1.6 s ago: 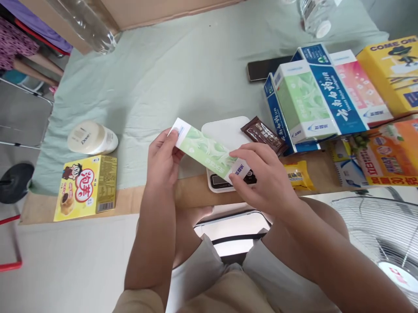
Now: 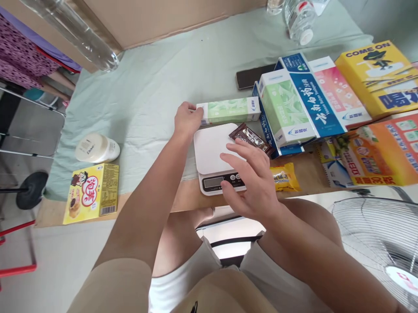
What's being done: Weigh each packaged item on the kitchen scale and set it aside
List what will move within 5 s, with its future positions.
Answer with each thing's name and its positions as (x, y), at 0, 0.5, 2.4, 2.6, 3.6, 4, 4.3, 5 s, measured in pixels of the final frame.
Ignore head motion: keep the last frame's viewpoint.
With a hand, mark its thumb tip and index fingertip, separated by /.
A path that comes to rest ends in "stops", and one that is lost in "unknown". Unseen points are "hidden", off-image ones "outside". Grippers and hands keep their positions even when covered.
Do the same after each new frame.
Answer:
yellow cream puff box: (89, 193) (89, 193) (68, 184) (158, 155) (203, 154) (170, 137) (190, 60) (218, 81)
left hand: (200, 111)/(197, 109) (203, 112)/(202, 101) (8, 227)/(33, 212) (128, 191)/(128, 165) (192, 169)/(184, 154) (152, 154)/(153, 148) (177, 66)/(175, 72) (169, 110)/(172, 115)

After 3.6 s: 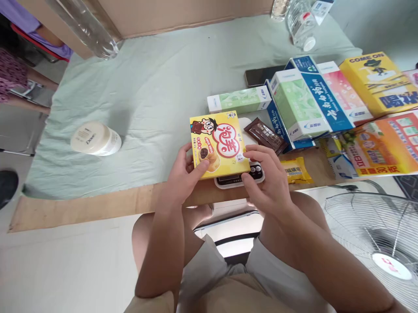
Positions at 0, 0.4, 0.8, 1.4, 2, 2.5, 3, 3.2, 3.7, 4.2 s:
yellow cream puff box: (219, 145) (185, 127) (209, 50) (229, 76) stops
cream Dove jar: (95, 139) (95, 139) (95, 139) (95, 139) (95, 139) (97, 143) (138, 160) (151, 166) (236, 144) (237, 145)
left hand: (212, 158)/(198, 145) (174, 139)/(167, 138) (198, 54)/(194, 60) (189, 97)/(192, 102) (65, 168)/(77, 165) (54, 163)/(73, 152) (101, 156)/(109, 170) (121, 157)/(121, 172) (220, 174)/(218, 143) (230, 172)/(213, 137)
right hand: (244, 173)/(241, 157) (238, 172)/(234, 159) (241, 170)/(238, 158) (238, 168)/(235, 155) (182, 191)/(170, 181) (108, 159)/(80, 134) (139, 178)/(117, 155) (153, 186)/(129, 159) (219, 164)/(224, 129) (229, 167)/(245, 124)

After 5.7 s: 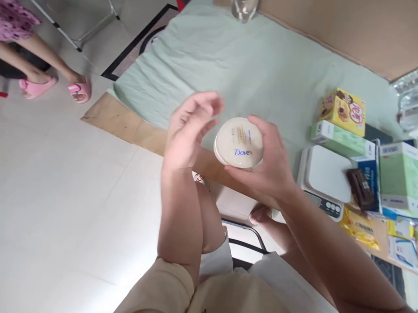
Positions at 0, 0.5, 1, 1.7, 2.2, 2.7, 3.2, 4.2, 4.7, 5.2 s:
cream Dove jar: (239, 144) (158, 120) (111, 109) (116, 108) stops
brown chocolate snack packet: (361, 189) (361, 189) (361, 189) (361, 189) (357, 177) (345, 174) (331, 172) (285, 146) stops
yellow soap packet: (359, 229) (359, 229) (359, 229) (359, 229) (359, 229) (359, 229) (359, 229) (359, 229) (359, 229) (341, 220)
left hand: (206, 111)/(212, 103) (91, 145)/(89, 132) (76, 139)/(77, 129) (284, 124)/(259, 135) (366, 183)/(361, 179) (361, 170)/(350, 164) (329, 171)/(329, 157) (299, 136)/(287, 118) (370, 201)/(375, 201) (385, 230)/(387, 231)
right hand: (227, 163)/(242, 120) (150, 138)/(136, 103) (114, 126)/(97, 86) (347, 202)/(344, 205) (360, 194)/(359, 179) (352, 189)/(355, 177) (345, 190)/(344, 177) (358, 192)/(351, 180) (387, 228)/(379, 212) (350, 231)/(354, 219)

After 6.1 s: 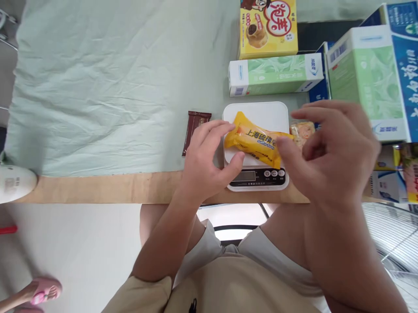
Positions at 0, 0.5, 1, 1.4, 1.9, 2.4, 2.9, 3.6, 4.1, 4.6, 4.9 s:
yellow soap packet: (257, 140) (257, 140) (257, 139) (255, 140) (248, 139) (187, 173) (190, 172) (194, 171) stops
left hand: (238, 152)/(237, 130) (245, 153)/(252, 137) (247, 155)/(255, 143) (212, 141)/(216, 126) (176, 141)/(178, 129) (163, 154)/(165, 155) (178, 160)/(184, 148) (178, 162)/(186, 157) (178, 160)/(184, 157) (197, 152)/(203, 152) (316, 181)/(323, 167)
right hand: (278, 137)/(280, 123) (282, 140)/(279, 138) (270, 141)/(267, 143) (256, 155)/(259, 136) (247, 154)/(246, 138) (199, 176)/(188, 174) (196, 177)/(187, 156) (205, 174)/(192, 154) (205, 175)/(192, 154) (270, 164)/(255, 147) (303, 178)/(296, 145)

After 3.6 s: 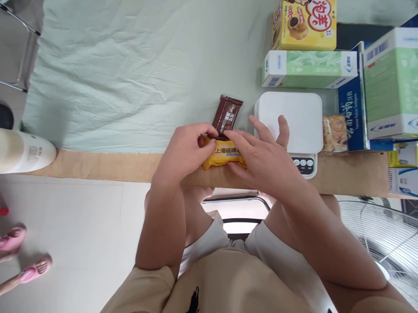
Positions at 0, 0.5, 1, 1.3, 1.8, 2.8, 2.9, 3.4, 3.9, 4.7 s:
clear-wrapped pastry snack: (335, 133) (335, 133) (335, 133) (335, 133) (328, 130) (310, 122) (307, 123) (292, 102) (192, 114) (200, 114)
left hand: (210, 142)/(217, 138) (210, 140)/(215, 139) (242, 128)/(247, 129) (372, 155)/(372, 146) (370, 171)/(370, 164) (314, 134)/(313, 143) (310, 135)/(305, 145) (310, 118)/(296, 101) (190, 115)/(182, 113) (197, 111)/(191, 113)
right hand: (234, 157)/(223, 136) (234, 158)/(223, 136) (315, 143)/(299, 127) (333, 165)/(330, 132) (326, 174)/(329, 170) (341, 121)/(328, 115) (336, 124)/(320, 120) (314, 133)/(298, 109) (278, 141)/(268, 137) (276, 141)/(271, 137)

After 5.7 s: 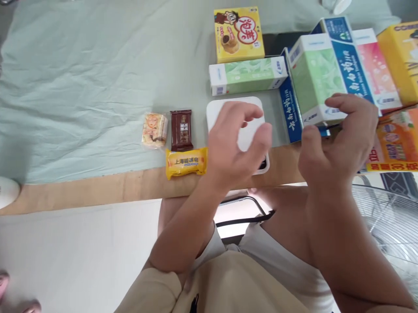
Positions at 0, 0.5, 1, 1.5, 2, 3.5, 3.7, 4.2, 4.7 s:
light green toothpaste box: (316, 78) (314, 77) (316, 98) (244, 116) (238, 126) (111, 176) (108, 172) stops
left hand: (272, 120)/(265, 122) (365, 138)/(332, 113) (327, 130)/(326, 131) (251, 153)/(244, 125) (229, 142)/(220, 130) (69, 155)/(61, 169) (65, 159)/(50, 163) (197, 143)/(197, 128) (342, 137)/(313, 120)
right hand: (302, 133)/(319, 105) (316, 130)/(338, 99) (316, 135)/(339, 106) (257, 154)/(254, 123) (255, 145)/(255, 121) (138, 185)/(120, 176) (131, 191)/(111, 180) (248, 160)/(243, 162) (292, 148)/(295, 128)

